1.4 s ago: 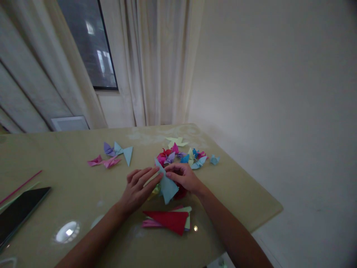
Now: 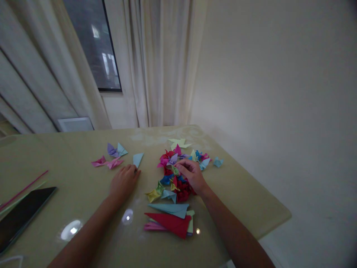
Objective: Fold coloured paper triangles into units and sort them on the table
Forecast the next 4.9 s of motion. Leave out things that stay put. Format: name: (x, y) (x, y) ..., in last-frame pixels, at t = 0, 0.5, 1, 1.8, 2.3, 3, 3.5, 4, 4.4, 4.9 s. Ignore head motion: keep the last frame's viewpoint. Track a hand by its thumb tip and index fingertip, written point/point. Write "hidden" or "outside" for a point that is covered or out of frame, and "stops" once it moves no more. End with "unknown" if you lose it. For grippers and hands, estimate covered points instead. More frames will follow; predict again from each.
light blue folded paper triangle: (138, 159) (138, 159) (173, 191) (173, 209) stops
pink origami piece: (114, 163) (114, 163) (114, 163) (116, 161) (169, 188) (156, 175) stops
deep pink origami piece: (99, 162) (99, 162) (99, 162) (99, 162) (99, 162) (102, 163) (142, 160) (165, 173) (138, 171) (138, 196)
left hand: (137, 171)/(136, 172) (127, 169)/(131, 165) (167, 196)/(162, 191) (120, 161)/(117, 163) (170, 185)/(171, 180) (106, 162)/(101, 167) (146, 165)/(146, 162) (167, 176)/(164, 175) (137, 170)/(135, 171) (122, 160)/(120, 153)
right hand: (176, 165)/(175, 168) (175, 166)/(174, 168) (174, 173)/(174, 177) (179, 167)/(178, 175) (169, 177)/(168, 173) (175, 163)/(177, 165) (166, 170)/(165, 168) (170, 170)/(172, 171) (176, 163)/(176, 163) (176, 164)/(177, 164)

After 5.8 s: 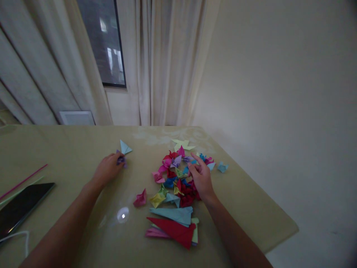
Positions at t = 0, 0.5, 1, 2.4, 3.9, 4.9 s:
purple origami piece: (121, 159) (159, 164) stops
small light blue folded paper: (126, 147) (124, 146) (127, 154) (176, 210) hidden hidden
stack of coloured paper triangles: (176, 231) (176, 231) (176, 231) (180, 229) (184, 229) (184, 225)
left hand: (124, 161)/(124, 156) (137, 158)/(131, 150) (126, 160)/(124, 159) (172, 215)/(168, 209) (186, 247)/(177, 213) (171, 227)/(179, 208)
right hand: (188, 162)/(189, 153) (188, 163)/(188, 156) (189, 163)/(187, 159) (204, 219)/(200, 224) (196, 217)/(186, 215) (197, 226)/(191, 201)

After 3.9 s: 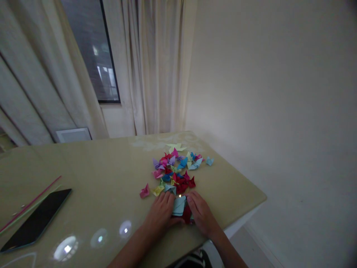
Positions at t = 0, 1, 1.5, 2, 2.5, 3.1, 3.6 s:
stack of coloured paper triangles: (181, 208) (181, 206) (185, 212) (182, 211) (186, 215) (169, 190) (164, 200)
left hand: (184, 223)/(176, 200) (171, 211)/(177, 196) (172, 215)/(178, 208) (167, 218)/(175, 206) (172, 211)/(178, 207) (174, 193)/(176, 193) (178, 200)/(176, 192)
right hand: (188, 196)/(181, 198) (191, 205)/(185, 187) (192, 197)/(186, 192) (190, 203)/(183, 196) (188, 207)/(184, 191) (193, 212)/(188, 186) (163, 224)/(153, 186)

